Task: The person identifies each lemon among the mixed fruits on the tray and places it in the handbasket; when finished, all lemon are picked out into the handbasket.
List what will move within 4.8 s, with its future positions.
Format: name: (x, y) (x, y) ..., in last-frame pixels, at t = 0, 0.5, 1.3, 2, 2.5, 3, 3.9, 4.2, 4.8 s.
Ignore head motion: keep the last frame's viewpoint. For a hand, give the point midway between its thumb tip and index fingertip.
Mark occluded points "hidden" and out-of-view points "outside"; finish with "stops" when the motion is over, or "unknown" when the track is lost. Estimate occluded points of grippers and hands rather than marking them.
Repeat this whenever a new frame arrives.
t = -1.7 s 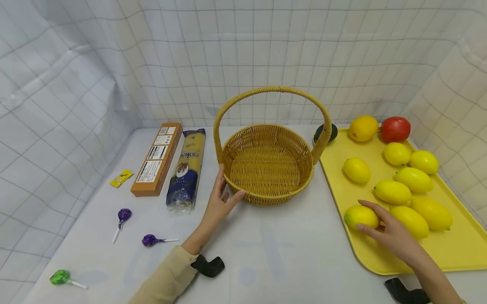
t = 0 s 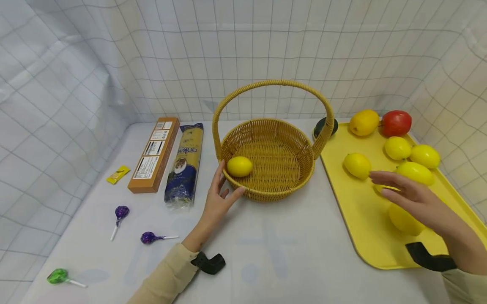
yellow lemon: (405, 220) (400, 220) (267, 175) (236, 165) stops
yellow lemon: (433, 211) (433, 211) (433, 211) (433, 211) (433, 211) (423, 209) (260, 182) (249, 178) (249, 175)
right hand: (365, 184) (385, 213) (254, 173) (249, 162) (386, 170) (413, 198) (249, 177) (243, 174) (348, 172)

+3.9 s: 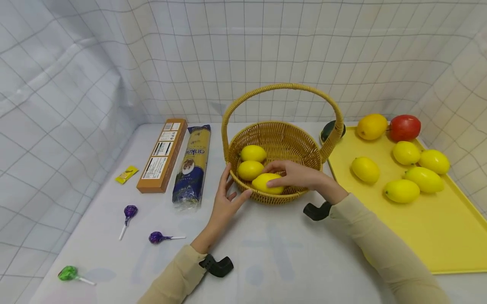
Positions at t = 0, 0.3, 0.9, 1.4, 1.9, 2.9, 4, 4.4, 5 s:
yellow lemon: (268, 184) (256, 179) (252, 156) stops
yellow lemon: (402, 191) (402, 191) (400, 192) (399, 192) (336, 192) (261, 174) stops
yellow lemon: (365, 170) (365, 170) (365, 170) (365, 170) (365, 170) (365, 170) (356, 173) (335, 186) (269, 182)
right hand: (256, 179) (250, 175) (357, 176) (389, 186) (323, 190) (256, 167) (344, 168) (322, 181) (257, 181)

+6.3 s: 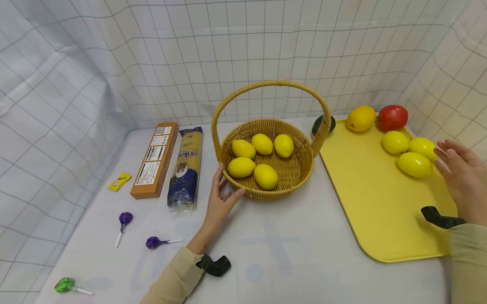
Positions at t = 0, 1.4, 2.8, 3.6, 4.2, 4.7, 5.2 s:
yellow lemon: (415, 165) (287, 175) (255, 177) stops
yellow lemon: (396, 142) (396, 142) (396, 142) (387, 138) (305, 163) (273, 182) (271, 175)
right hand: (431, 147) (278, 174) (415, 123) (377, 132) (300, 157) (263, 179) (269, 169)

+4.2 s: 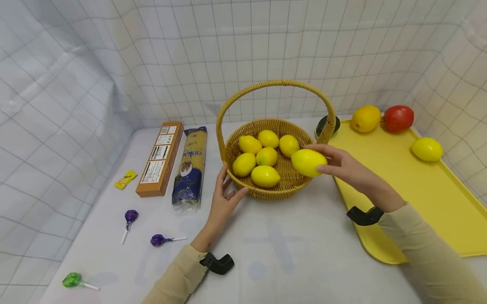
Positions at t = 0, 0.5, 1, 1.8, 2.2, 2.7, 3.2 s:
yellow lemon: (309, 162) (277, 181) (275, 175) (280, 177) (280, 177) (280, 177) hidden
yellow lemon: (427, 149) (427, 149) (427, 149) (426, 150) (412, 152) (317, 172) hidden
right hand: (304, 156) (267, 178) (272, 168) (419, 136) (400, 145) (311, 166) unknown

